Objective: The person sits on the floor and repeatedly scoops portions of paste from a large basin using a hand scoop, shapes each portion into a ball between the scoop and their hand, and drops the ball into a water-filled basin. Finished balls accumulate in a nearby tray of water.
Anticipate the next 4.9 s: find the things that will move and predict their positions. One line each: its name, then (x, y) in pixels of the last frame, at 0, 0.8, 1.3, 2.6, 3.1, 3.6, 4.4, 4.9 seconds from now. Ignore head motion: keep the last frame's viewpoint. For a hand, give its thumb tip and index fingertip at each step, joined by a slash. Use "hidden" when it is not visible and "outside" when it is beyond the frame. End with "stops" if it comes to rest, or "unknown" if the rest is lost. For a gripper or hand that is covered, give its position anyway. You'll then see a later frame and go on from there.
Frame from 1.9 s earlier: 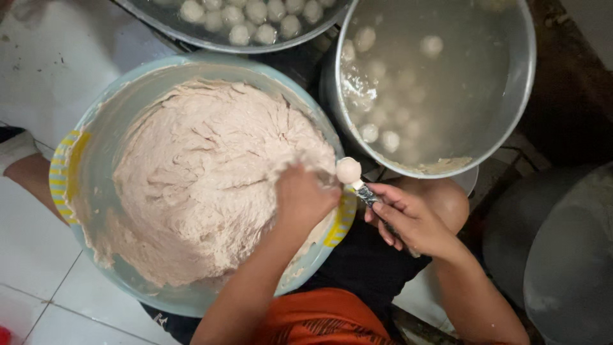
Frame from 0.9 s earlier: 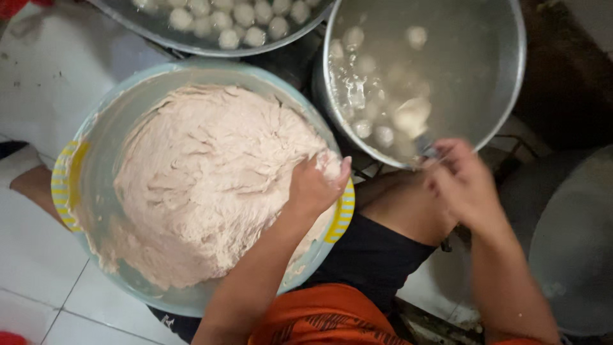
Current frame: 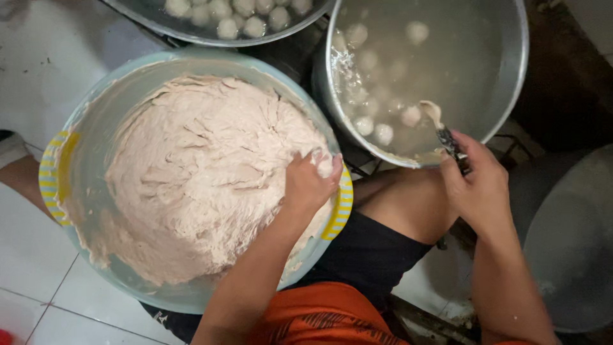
small scoop with black handle: (443, 134) (397, 161) (397, 166) (450, 95) (366, 174) (424, 135) (362, 177) (440, 111)
pale pink paste ball: (325, 168) (387, 138) hidden hidden hidden hidden hidden hidden
pale pink paste ball: hidden hidden hidden hidden (343, 161) (410, 113) hidden hidden
pale pink paste ball: hidden hidden hidden hidden hidden hidden (347, 159) (404, 96)
left hand: (339, 156)/(327, 157) (341, 165)/(315, 157) (348, 162)/(337, 163) (339, 159)/(320, 150) (350, 163)/(339, 159) (342, 157)/(318, 153) (346, 167)/(331, 154) (344, 152)/(332, 151)
right hand: (442, 157)/(449, 132) (407, 188)/(403, 157) (408, 186)/(405, 164) (454, 124)/(464, 103) (380, 195)/(376, 174) (430, 158)/(432, 132) (380, 193)/(366, 173) (437, 134)/(441, 111)

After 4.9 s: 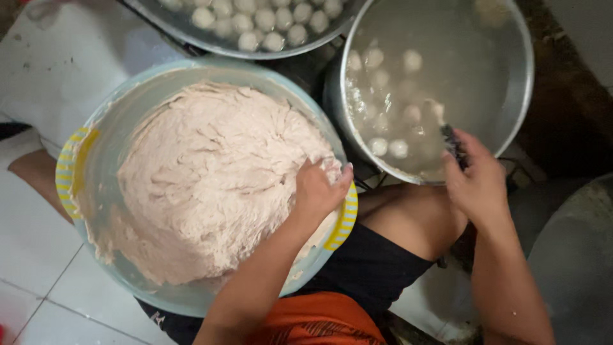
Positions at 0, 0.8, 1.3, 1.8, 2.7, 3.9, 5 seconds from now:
small scoop with black handle: (446, 131) (361, 183) (409, 97) (395, 153) (427, 132) (425, 139) (418, 121)
pale pink paste ball: hidden (345, 163) (397, 79) hidden hidden hidden hidden
left hand: (351, 164)/(340, 163) (336, 167)/(303, 146) (323, 155)/(289, 141) (349, 159)/(333, 159) (340, 156)/(331, 159) (343, 159)/(331, 161) (341, 162)/(327, 163)
right hand: (442, 153)/(447, 132) (375, 199)/(360, 182) (410, 120)/(420, 95) (407, 173)/(400, 158) (428, 156)/(428, 129) (426, 161)/(426, 136) (421, 147)/(422, 119)

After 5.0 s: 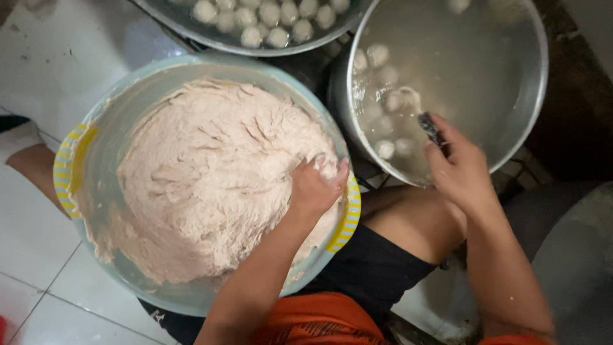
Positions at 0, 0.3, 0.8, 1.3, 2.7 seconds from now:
small scoop with black handle: (424, 121) (369, 178) (366, 161) (407, 98) (390, 107)
pale pink paste ball: hidden (337, 174) (350, 139) (378, 77) hidden
left hand: (344, 160)/(330, 162) (352, 170)/(338, 164) (337, 177)/(318, 164) (344, 164)/(333, 166) (292, 177)/(277, 181)
right hand: (427, 147)/(428, 118) (386, 201)/(381, 170) (381, 179)/(368, 154) (408, 128)/(413, 108) (400, 136)/(402, 109)

